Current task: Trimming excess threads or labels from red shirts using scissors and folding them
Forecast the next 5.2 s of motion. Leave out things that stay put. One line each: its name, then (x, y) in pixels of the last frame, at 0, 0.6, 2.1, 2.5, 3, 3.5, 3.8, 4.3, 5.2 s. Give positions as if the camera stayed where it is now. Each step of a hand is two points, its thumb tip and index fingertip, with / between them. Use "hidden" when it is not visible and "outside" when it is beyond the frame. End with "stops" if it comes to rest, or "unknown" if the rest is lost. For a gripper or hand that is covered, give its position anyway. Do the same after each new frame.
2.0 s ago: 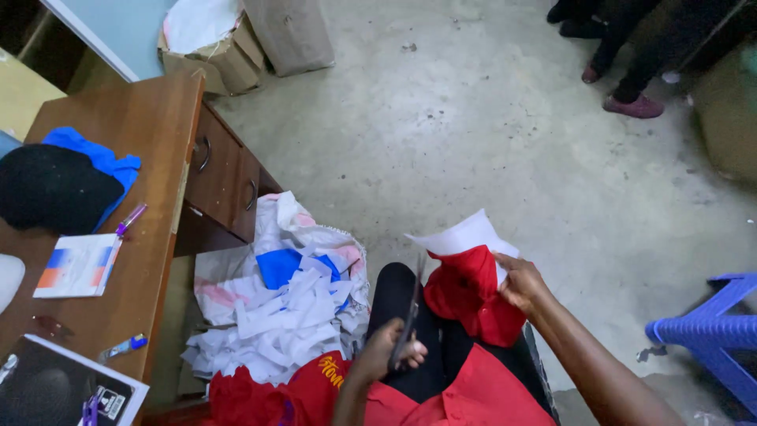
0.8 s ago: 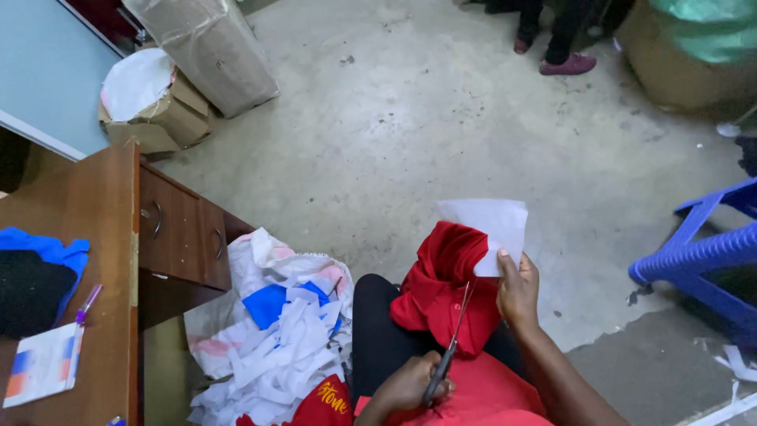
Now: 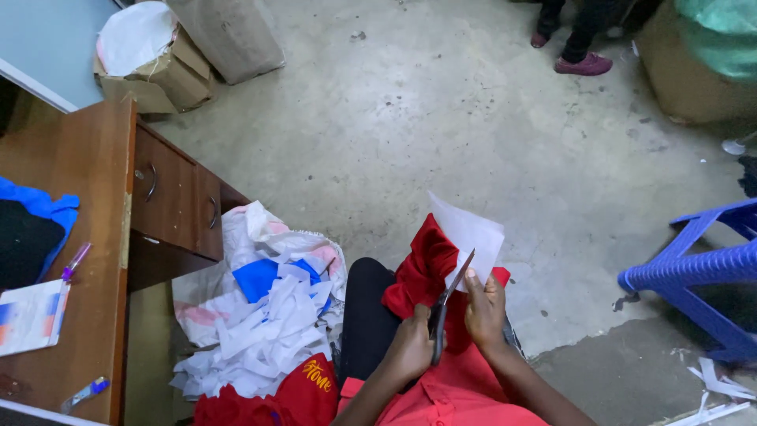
black-handled scissors: (442, 303) (436, 311) (392, 356) (395, 334) (395, 315) (399, 315) (409, 330) (417, 333) (405, 302)
red shirt with white backing: (433, 272) (430, 279) (438, 290) (437, 292) (441, 283) (438, 278) stops
white backing strip: (473, 240) (458, 257) (435, 295) (425, 306) (436, 307) (440, 324) (449, 331) (449, 330) (441, 339)
left hand: (441, 337)/(431, 324) (438, 340)/(423, 340) (389, 399)/(377, 399) (395, 375)/(391, 379) (380, 353)/(370, 333) (381, 346)/(375, 331) (391, 361)/(389, 350) (411, 366)/(403, 360) (408, 342)/(388, 337)
right hand: (473, 272)/(463, 267) (456, 292)/(446, 290) (421, 335)/(418, 328) (413, 354)/(408, 358) (437, 321)/(426, 306) (451, 283)/(454, 289) (467, 283)/(464, 287) (470, 287)/(467, 294) (451, 301)/(439, 295)

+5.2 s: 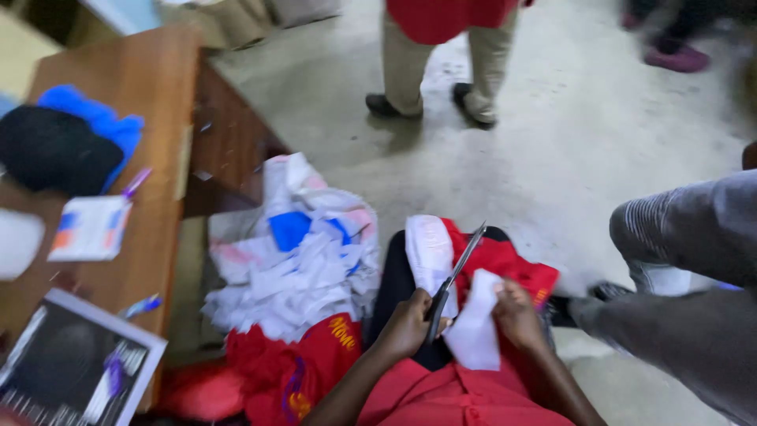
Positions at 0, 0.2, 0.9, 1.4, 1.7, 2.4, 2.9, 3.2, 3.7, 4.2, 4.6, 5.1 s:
black-handled scissors: (450, 282) (378, 266) (24, 375) stops
red shirt with yellow and purple lettering: (293, 367) (293, 367) (293, 367) (304, 383) (309, 375) (317, 390) (291, 391) (287, 390) (384, 322) (371, 335) (239, 405) (289, 385)
white backing strip: (475, 324) (493, 314) (344, 268) (348, 266) hidden hidden hidden hidden hidden hidden hidden hidden
left hand: (445, 321)/(425, 313) (381, 302)/(363, 290) (37, 406)/(26, 408) (294, 389)/(256, 369) (304, 393)/(271, 384) (303, 374)/(299, 370) (279, 387)/(286, 391) (282, 373)/(286, 363) (400, 307)/(404, 302) (382, 315)/(383, 312) (237, 411)/(242, 389) outside
right hand: (494, 289)/(480, 281) (502, 276)/(499, 275) (351, 223)/(347, 224) (330, 327)/(323, 318) (336, 326)/(338, 320) (359, 333)/(353, 328) (368, 323)/(363, 318) (368, 334)/(361, 315) (443, 273)/(432, 261) (425, 262)/(422, 268) (350, 351)/(341, 338) (344, 403)/(344, 399)

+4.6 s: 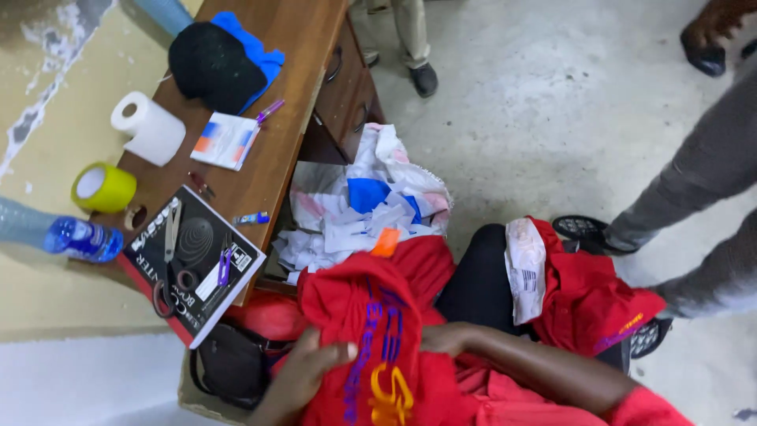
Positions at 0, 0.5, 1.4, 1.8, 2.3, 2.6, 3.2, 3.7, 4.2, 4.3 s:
black-handled scissors: (169, 260) (169, 260) (169, 260) (169, 260) (169, 260) (169, 260) (171, 244) (169, 244) (410, 299) (468, 314)
red shirt with white backing: (580, 293) (580, 293) (606, 305) (615, 295) (615, 306) (592, 305) (587, 301) (597, 301) (607, 308) (610, 313)
red shirt with yellow and purple lettering: (378, 337) (362, 340) (370, 318) stops
left hand: (351, 344)/(350, 327) (372, 393)/(369, 392) (550, 266)/(549, 257) (542, 269)/(540, 265) (536, 266)/(534, 259) (404, 249)/(406, 239) (193, 270)/(169, 278) (182, 259)/(156, 277) (400, 297)/(412, 296) (473, 348)/(477, 333)
right hand: (446, 329)/(432, 315) (424, 375)/(420, 372) (565, 331)/(560, 319) (553, 282)/(566, 282) (555, 269)/(549, 274) (544, 271)/(547, 273) (530, 276)/(534, 278) (538, 273)/(538, 275) (556, 259)/(555, 262) (556, 258)/(556, 260)

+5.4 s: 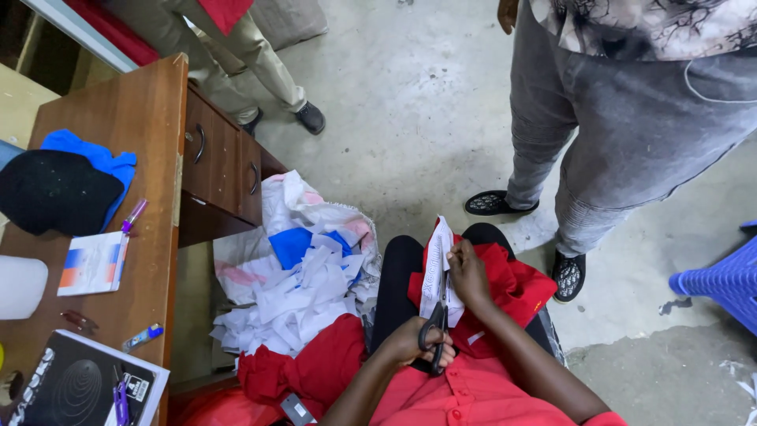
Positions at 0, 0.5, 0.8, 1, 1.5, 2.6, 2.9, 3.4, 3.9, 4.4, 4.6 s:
black-handled scissors: (440, 314) (436, 301) (433, 289) (435, 287) (434, 281) (278, 289) (46, 407) (51, 420) stops
red shirt with white backing: (497, 288) (496, 286) (494, 287) (494, 289) (487, 293) (488, 289) (487, 284) (491, 287) (491, 287) (493, 290) (474, 279)
left hand: (445, 337)/(451, 344) (441, 322)/(445, 327) (441, 315)/(444, 320) (444, 313)/(444, 319) (438, 309)/(431, 314) (302, 314)/(296, 311) (136, 407)/(119, 423) (225, 354)/(222, 350) (333, 289)/(329, 283) (435, 231)/(434, 231) (414, 230)/(408, 223)
right hand: (449, 252)/(453, 254) (445, 252)/(449, 257) (442, 253)/(445, 255) (447, 254)/(447, 236) (443, 255)/(442, 229) (456, 257)/(451, 253) (427, 279)/(424, 276) (390, 319)/(387, 312) (415, 314)/(412, 301) (453, 329)/(441, 312) (501, 277)/(495, 272)

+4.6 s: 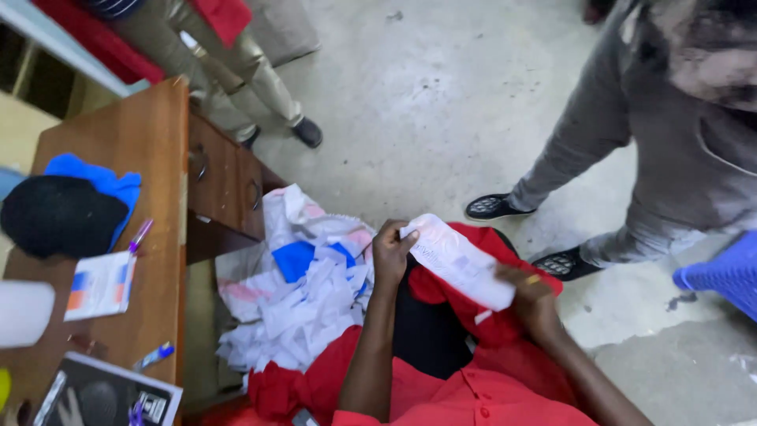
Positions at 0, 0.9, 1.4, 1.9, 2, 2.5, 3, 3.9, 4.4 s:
red shirt with white backing: (479, 278) (492, 275) (495, 251) (494, 295) (497, 281) (502, 271) (492, 279) (484, 286) (478, 280)
left hand: (417, 233)/(410, 226) (450, 275)/(445, 269) (493, 320)/(492, 313) (456, 288)/(446, 283) (463, 283)/(454, 282) (479, 271)/(468, 259) (471, 285)/(476, 274) (438, 273)/(443, 257) (479, 294)/(480, 277)
right hand: (505, 275)/(499, 271) (493, 317)/(493, 292) (450, 277)/(442, 272) (455, 268)/(454, 278) (470, 273)/(472, 286) (493, 293)/(505, 300) (513, 271)/(509, 257) (518, 265)/(507, 255) (521, 288)/(511, 284)

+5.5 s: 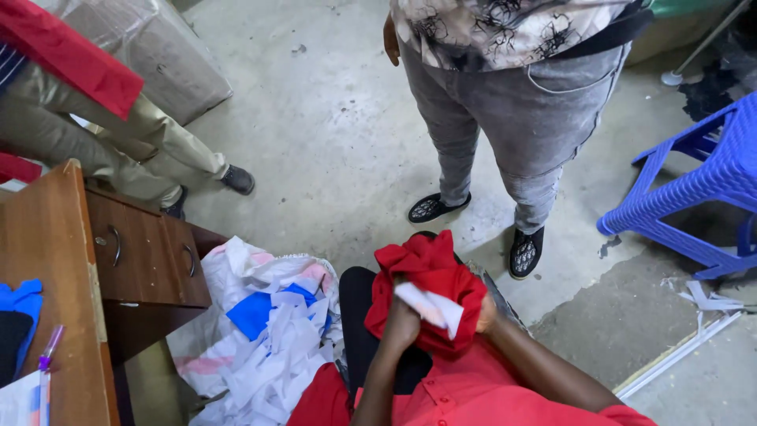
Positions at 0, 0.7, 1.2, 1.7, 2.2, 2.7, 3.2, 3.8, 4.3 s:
black-handled scissors: outside outside outside outside outside outside outside (398, 376) (395, 364)
red shirt with white backing: (426, 290) (428, 303) (417, 296) (411, 296) (403, 303) (399, 301) (400, 304) (405, 294) (396, 297)
left hand: (414, 290)/(413, 268) (370, 295)/(370, 276) (371, 303)/(362, 284) (405, 327)/(397, 304) outside outside (268, 408)/(272, 397) (409, 417)/(406, 416) (417, 382)/(408, 387)
right hand: (490, 288)/(491, 267) (438, 316)/(431, 281) (479, 280)/(456, 275) (404, 332)/(397, 317) (419, 291)/(423, 292) (409, 295)/(410, 296) (408, 268)/(408, 268) (440, 255)/(434, 251) (429, 282)/(421, 276)

